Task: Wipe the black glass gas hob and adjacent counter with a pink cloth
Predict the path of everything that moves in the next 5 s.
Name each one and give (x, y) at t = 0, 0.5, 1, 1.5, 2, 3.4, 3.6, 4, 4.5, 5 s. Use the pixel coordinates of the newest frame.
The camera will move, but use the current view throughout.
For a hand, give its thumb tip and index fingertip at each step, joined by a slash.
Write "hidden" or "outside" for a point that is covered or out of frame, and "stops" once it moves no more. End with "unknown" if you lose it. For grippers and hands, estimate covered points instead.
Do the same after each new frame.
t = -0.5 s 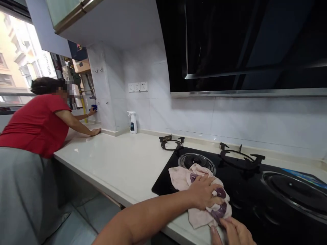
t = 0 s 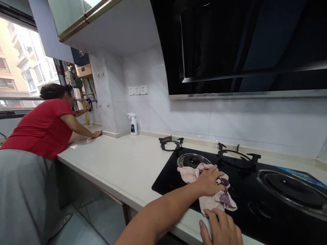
pink cloth with purple trim: (208, 186) (185, 188) (168, 193) (204, 209) (202, 207) hidden (301, 240) (311, 234) (273, 201) (238, 182)
left hand: (227, 190)/(224, 174) (197, 186)/(194, 170) (179, 189)/(175, 171) (225, 231)/(220, 197) (180, 176)/(181, 170) (181, 184)/(180, 175) stops

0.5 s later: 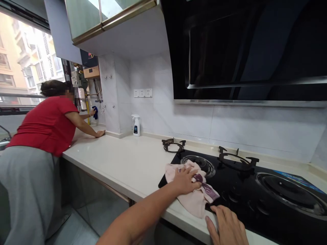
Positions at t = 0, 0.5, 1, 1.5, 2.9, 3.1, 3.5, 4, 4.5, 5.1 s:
pink cloth with purple trim: (190, 186) (174, 191) (209, 205) (207, 204) hidden (297, 235) (305, 231) (271, 201) (239, 182) (228, 182)
left hand: (202, 185)/(198, 171) (185, 187)/(180, 171) (229, 225)/(224, 195) (186, 175)/(186, 170) (186, 183)/(185, 175) (187, 182)/(185, 175) (186, 182)/(185, 175) (186, 183)/(185, 175) (186, 183)/(185, 175) (186, 178)/(185, 175)
right hand: (209, 219)/(211, 209) (208, 220)/(210, 206) (214, 217)/(219, 202) (191, 202)/(190, 189) unknown

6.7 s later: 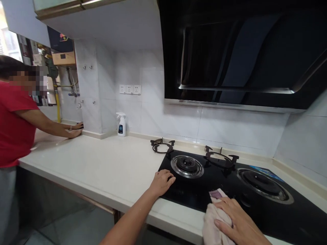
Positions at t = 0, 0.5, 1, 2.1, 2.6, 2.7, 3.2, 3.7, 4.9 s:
pink cloth with purple trim: (219, 219) (292, 230) (297, 223) (214, 220) (200, 201) (199, 202) (191, 224) (200, 210) (189, 208)
right hand: (218, 221)/(214, 209) (283, 221)/(280, 213) (282, 206)/(276, 200) (200, 199)/(200, 190) (191, 180)/(192, 174) (189, 183)/(188, 176) (184, 205)/(179, 192) (198, 186)/(199, 177) (182, 194)/(180, 187)

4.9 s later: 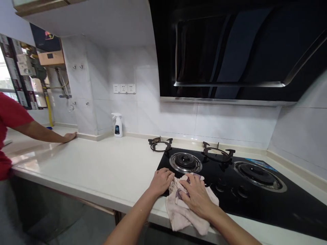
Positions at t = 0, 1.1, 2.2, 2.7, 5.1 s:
pink cloth with purple trim: (189, 204) (178, 188) (178, 188) (176, 191) hidden
left hand: (173, 174)/(175, 177) (169, 169)/(169, 171) (165, 166)/(166, 167) (164, 171)/(164, 173) (157, 183)/(155, 181)
right hand: (182, 190)/(180, 184) (167, 177)/(168, 170) (163, 179)/(165, 168) (157, 183)/(162, 171) unknown

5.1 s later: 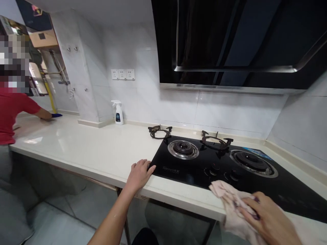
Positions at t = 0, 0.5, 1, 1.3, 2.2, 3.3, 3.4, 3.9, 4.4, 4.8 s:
pink cloth with purple trim: hidden (176, 197) (181, 178) (181, 178) (186, 184) (185, 178) (183, 178) (188, 179) (162, 166) (156, 150)
left hand: (154, 166)/(152, 164) (152, 166)/(152, 165) (152, 165)/(152, 165) (152, 166)/(152, 165) (181, 174)/(180, 162) (167, 156)/(165, 151) (164, 155)/(163, 149) (205, 188)/(201, 170) (175, 168)/(172, 156) (167, 150)/(163, 143)

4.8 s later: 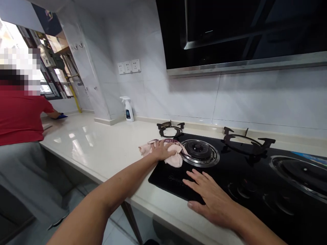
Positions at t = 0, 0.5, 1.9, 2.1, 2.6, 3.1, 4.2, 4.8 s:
pink cloth with purple trim: (163, 151) (161, 143) (167, 151) (168, 146) (163, 157) (152, 183) (167, 148) (161, 164)
left hand: (177, 151)/(172, 143) (171, 142)/(168, 138) (179, 150)/(177, 144) (181, 145)/(177, 140) (173, 157)/(173, 150) (161, 180)/(165, 170) (178, 147)/(174, 141) (172, 163)/(170, 156)

